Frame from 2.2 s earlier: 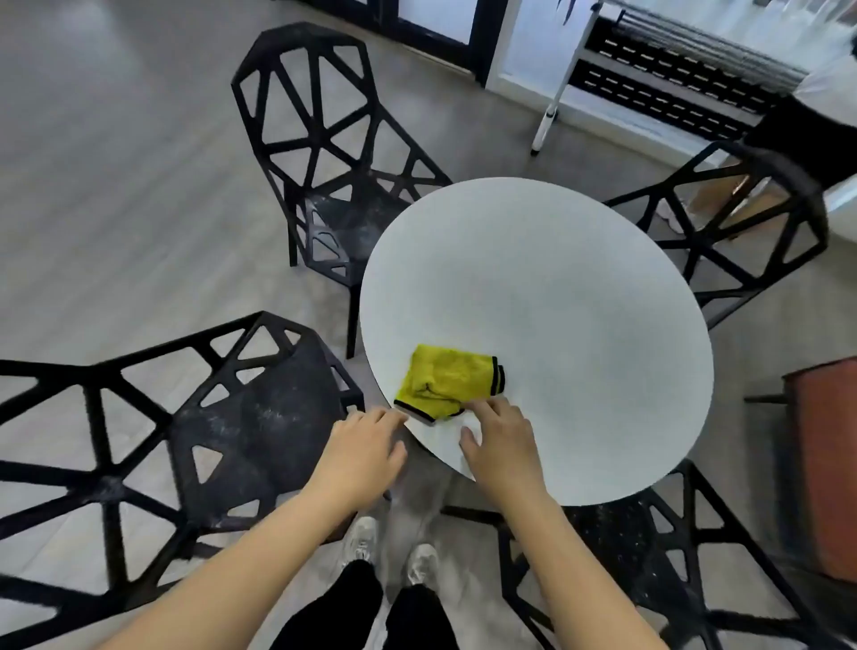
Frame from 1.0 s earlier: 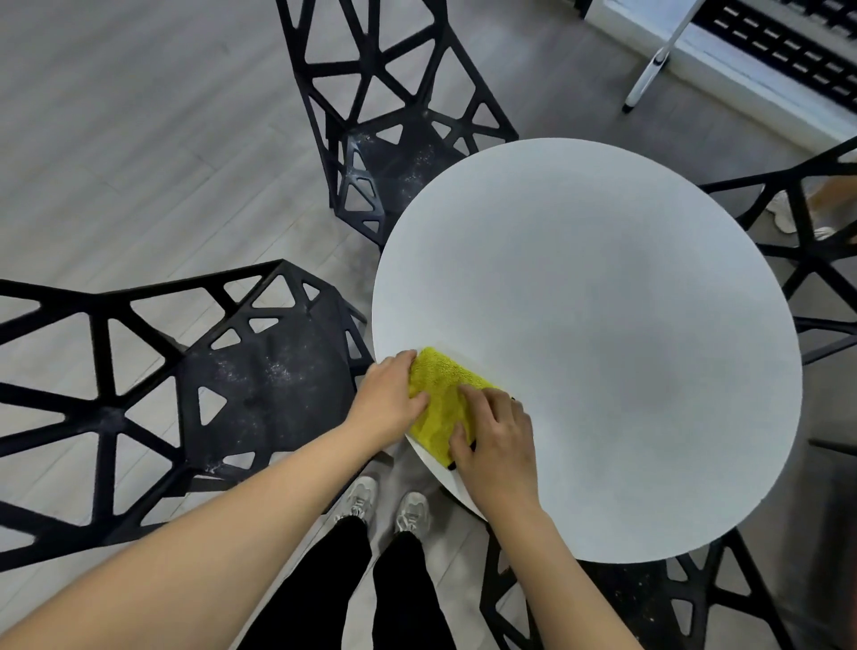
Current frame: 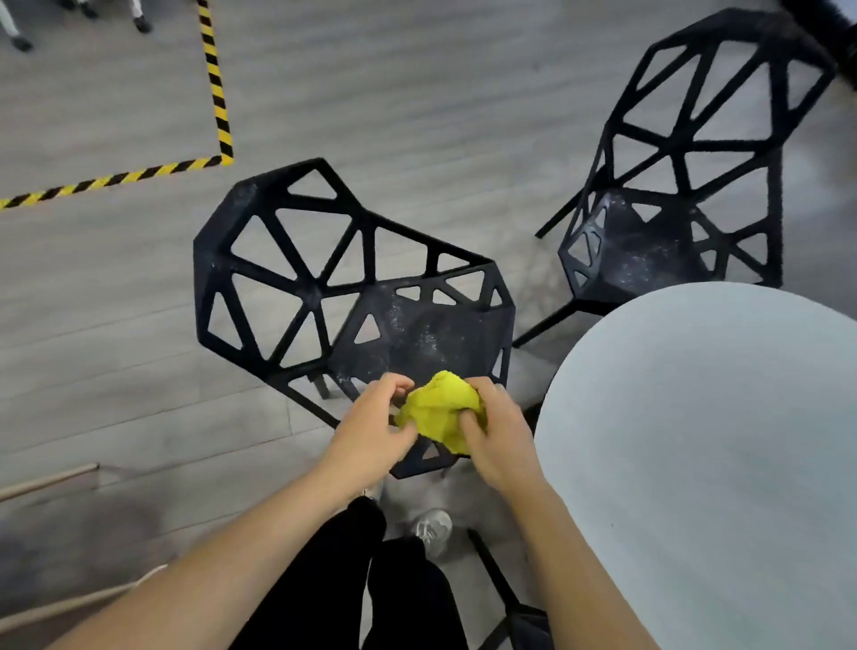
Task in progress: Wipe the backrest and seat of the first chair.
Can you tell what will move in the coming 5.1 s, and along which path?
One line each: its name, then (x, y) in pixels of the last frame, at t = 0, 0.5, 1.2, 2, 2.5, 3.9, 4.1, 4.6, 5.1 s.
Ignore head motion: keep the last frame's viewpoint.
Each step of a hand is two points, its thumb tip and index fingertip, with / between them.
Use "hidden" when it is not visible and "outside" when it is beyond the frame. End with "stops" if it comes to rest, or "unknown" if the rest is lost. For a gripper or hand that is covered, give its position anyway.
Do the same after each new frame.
yellow rag with black trim: (441, 409) (426, 314) (456, 290) (448, 355) (408, 393) (350, 222) (369, 173) (307, 143) (394, 152)
black geometric lattice chair: (351, 322) (345, 322) (347, 325) (366, 293) (365, 297) (337, 280) (348, 264) (342, 250) (342, 250)
left hand: (416, 423)/(417, 389) (336, 420)/(331, 402) (350, 404)/(318, 381) (289, 321)/(285, 294) (273, 306)/(277, 279) (297, 192)/(304, 176) (268, 157)/(265, 142) (265, 150)/(271, 159) (266, 138)/(274, 157)
right hand: (469, 414)/(456, 396) (430, 290)/(438, 286) (451, 258)/(458, 248) (465, 326)/(477, 327) (427, 367)/(447, 374) (358, 221)/(366, 193) (383, 180)/(387, 151) (311, 146)/(315, 116) (401, 161)/(407, 134)

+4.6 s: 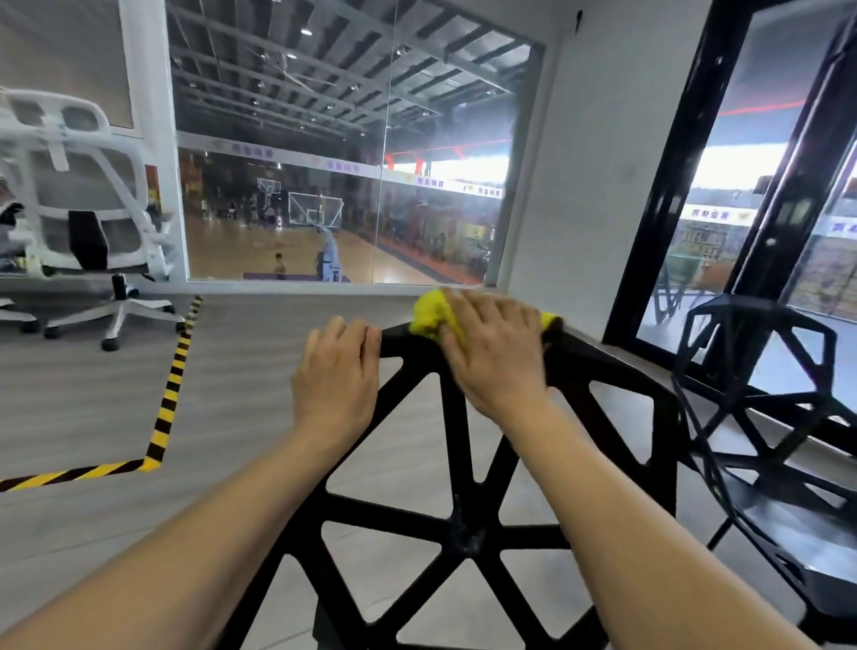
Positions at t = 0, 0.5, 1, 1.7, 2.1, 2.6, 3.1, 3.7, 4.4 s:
yellow rag with black trim: (449, 314) (571, 334) (483, 324) (420, 314) (571, 326) (519, 314) (500, 303) (398, 317) (414, 340)
left hand: (369, 327)/(364, 349) (368, 317)/(367, 349) (363, 316)/(364, 348) (356, 317)/(355, 349) (366, 315)/(365, 345) (357, 321)/(369, 345) (362, 318)/(373, 343) (312, 449)/(333, 457) (312, 461)/(335, 443)
right hand: (446, 324)/(453, 292) (571, 352)/(585, 314) (498, 342)/(480, 304) (439, 327)/(430, 297) (580, 330)/(594, 325) (532, 333)/(527, 305) (503, 303)/(515, 293) (407, 321)/(404, 299) (424, 372)/(427, 331)

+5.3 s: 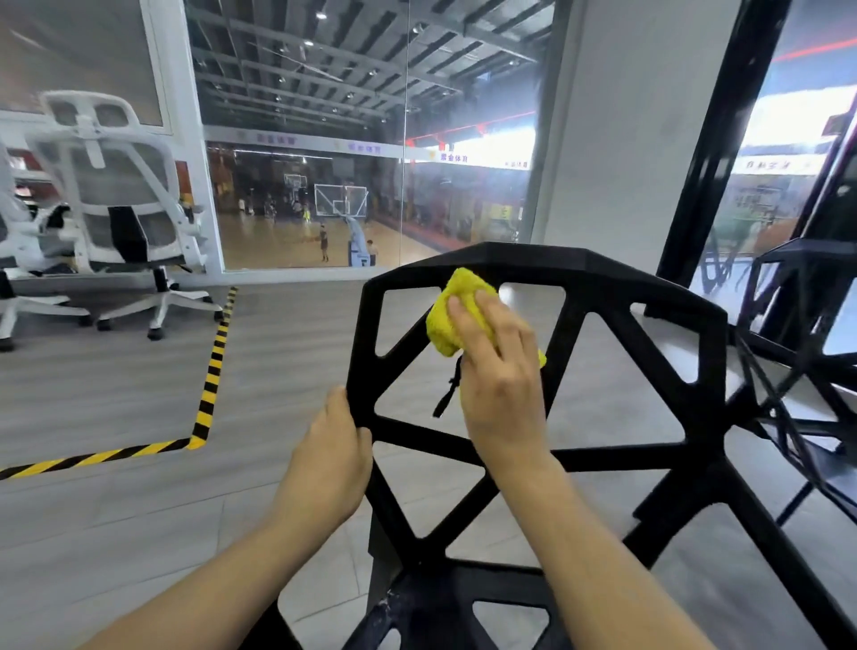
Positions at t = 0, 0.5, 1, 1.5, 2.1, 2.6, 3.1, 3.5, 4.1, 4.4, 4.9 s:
yellow rag with black trim: (458, 314) (504, 403) (493, 394) (487, 391) (564, 291) (553, 343) (539, 368) (551, 356) (630, 376) (629, 355) (699, 309)
left hand: (359, 418)/(362, 403) (364, 424)/(361, 408) (361, 423)/(358, 406) (361, 421)/(355, 407) (462, 456)/(461, 439) (452, 447)/(462, 451) (449, 448)/(459, 451) (464, 447)/(460, 456) (466, 443)/(458, 451) stops
right hand: (481, 348)/(468, 302) (503, 441)/(484, 411) (508, 435)/(488, 386) (507, 433)/(487, 383) (581, 321)/(560, 281) (565, 377)/(552, 333) (552, 398)/(539, 356) (570, 380)/(552, 343) (655, 408)/(627, 366) (644, 389)/(631, 346) (711, 340)/(706, 290)

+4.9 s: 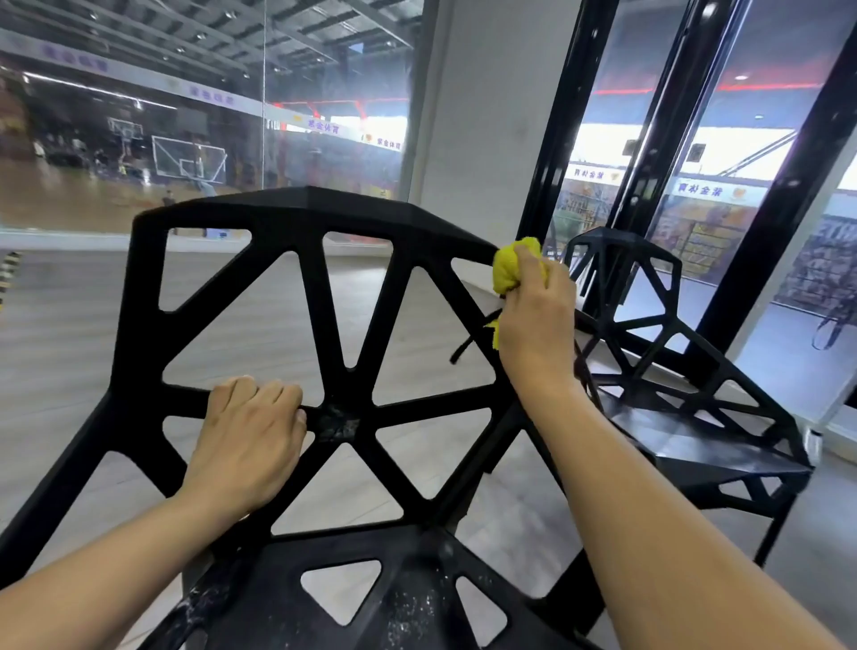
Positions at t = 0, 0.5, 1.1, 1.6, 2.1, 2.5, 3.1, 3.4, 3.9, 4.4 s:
yellow rag with black trim: (514, 271) (395, 409) (350, 413) (312, 450) (333, 435) (266, 422) (153, 466) (174, 508) (99, 481) (24, 608)
left hand: (292, 409)/(280, 421) (296, 410)/(284, 424) (280, 425)/(287, 419) (277, 431)/(283, 421) (271, 430)/(295, 393) (15, 585)/(25, 481) outside/(37, 492) outside/(41, 490) outside outside
right hand: (522, 300)/(520, 254) (399, 435)/(398, 393) (356, 439)/(349, 398) (329, 475)/(306, 440) (328, 458)/(334, 413) (263, 439)/(272, 395) (173, 476)/(159, 448) (209, 526)/(193, 496) (113, 438)/(105, 404) (44, 601)/(4, 568)

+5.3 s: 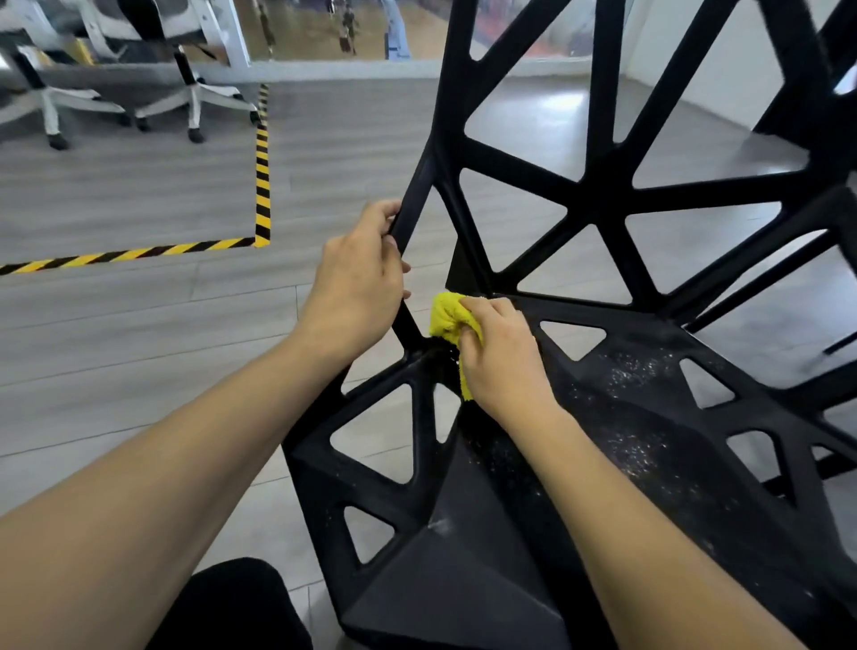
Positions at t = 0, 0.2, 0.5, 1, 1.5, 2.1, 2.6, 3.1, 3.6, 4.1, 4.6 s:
yellow rag with black trim: (454, 324) (431, 364) (441, 349) (433, 339) (331, 386) (352, 444) (540, 494) (674, 335) (544, 298) (645, 305) (631, 305)
left hand: (379, 236)/(401, 206) (378, 235)/(400, 207) (376, 259)/(391, 209) (375, 253)/(391, 212) (380, 225)/(397, 190) (372, 222)/(394, 184) (380, 235)/(410, 197) (471, 370)/(453, 335) (471, 355)/(466, 310) (470, 365)/(455, 329) (468, 368)/(454, 334)
right hand: (468, 330)/(459, 302) (447, 379)/(430, 346) (459, 355)/(442, 326) (450, 352)/(438, 332) (345, 402)/(324, 372) (350, 478)/(323, 443) (522, 541)/(515, 486) (680, 353)/(687, 309) (540, 309)/(537, 286) (650, 326)/(635, 308) (624, 315)/(640, 302)

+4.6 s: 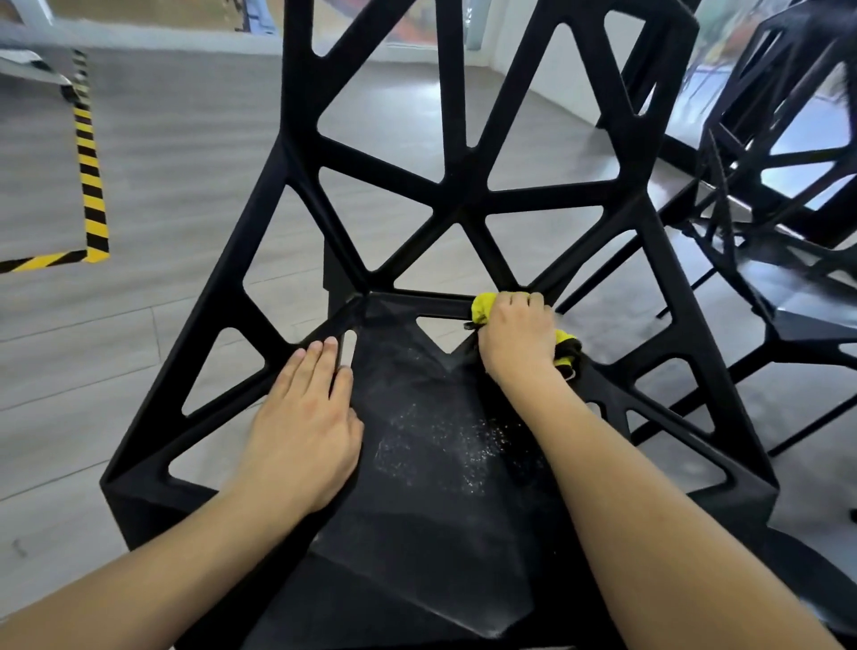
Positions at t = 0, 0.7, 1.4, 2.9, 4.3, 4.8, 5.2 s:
yellow rag with black trim: (503, 314) (450, 314) (439, 385) (338, 436) (467, 331) (515, 374) (477, 419)
left hand: (348, 408)/(332, 368) (348, 407)/(333, 367) (342, 392)/(333, 348) (287, 395)/(298, 335) (293, 390)/(305, 327) (288, 393)/(292, 337) (286, 392)/(287, 340)
right hand: (498, 324)/(511, 310) (446, 303)/(455, 301) (438, 395)/(434, 369) (341, 451)/(328, 410) (461, 336)/(464, 317) (514, 388)/(527, 360) (487, 431)/(484, 402)

